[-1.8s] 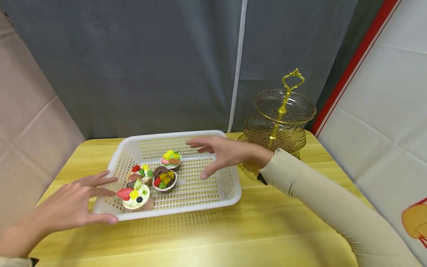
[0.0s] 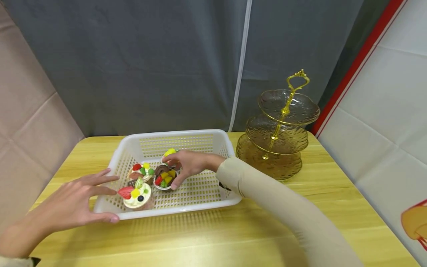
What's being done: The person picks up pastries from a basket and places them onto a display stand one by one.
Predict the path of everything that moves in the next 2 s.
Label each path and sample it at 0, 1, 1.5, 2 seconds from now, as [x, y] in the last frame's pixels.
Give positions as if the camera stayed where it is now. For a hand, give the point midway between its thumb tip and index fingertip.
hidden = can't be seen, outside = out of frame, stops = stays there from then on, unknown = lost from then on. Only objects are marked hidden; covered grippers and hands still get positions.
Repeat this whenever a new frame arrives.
chocolate cupcake with fruit and chocolate swirl: [165, 178] [164, 178] [163, 169] [180, 150]
right hand: [164, 176] [162, 185] [161, 174] [175, 156]

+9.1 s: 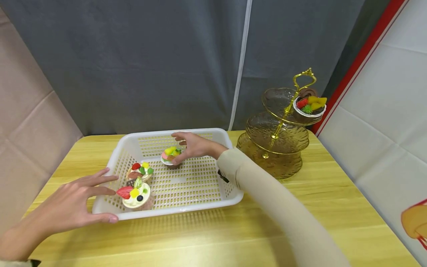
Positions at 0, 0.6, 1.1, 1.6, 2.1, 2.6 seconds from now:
brown cupcake with yellow, pink and green toppings: [171, 156] [171, 156] [170, 158] [169, 157] [167, 148] [177, 133]
right hand: [170, 149] [168, 156] [167, 160] [167, 159] [162, 148] [173, 134]

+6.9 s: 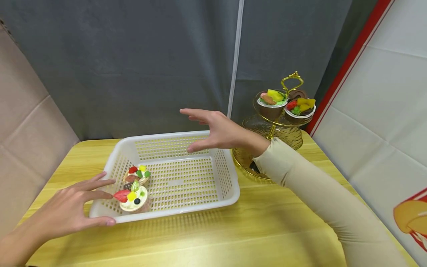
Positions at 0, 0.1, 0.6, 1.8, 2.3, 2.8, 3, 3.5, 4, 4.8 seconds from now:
white cream cupcake with strawberry and blueberry: [134, 199] [134, 199] [134, 199] [134, 199] [134, 199] [133, 198] [132, 198] [133, 197] [134, 189] [148, 166]

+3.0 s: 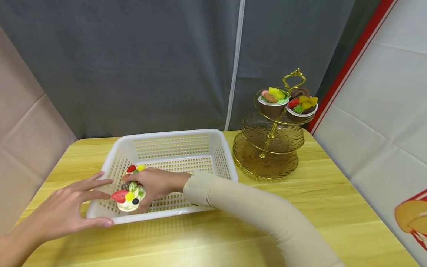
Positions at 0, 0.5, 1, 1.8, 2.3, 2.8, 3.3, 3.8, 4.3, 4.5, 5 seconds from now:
white cream cupcake with strawberry and blueberry: [131, 198] [132, 198] [133, 189] [147, 166] [181, 146] [215, 140] [239, 138] [253, 137] [262, 136] [264, 135] [278, 135]
right hand: [127, 199] [127, 198] [131, 196] [144, 168] [180, 147] [215, 140] [241, 137] [255, 135] [265, 136] [268, 136] [281, 132]

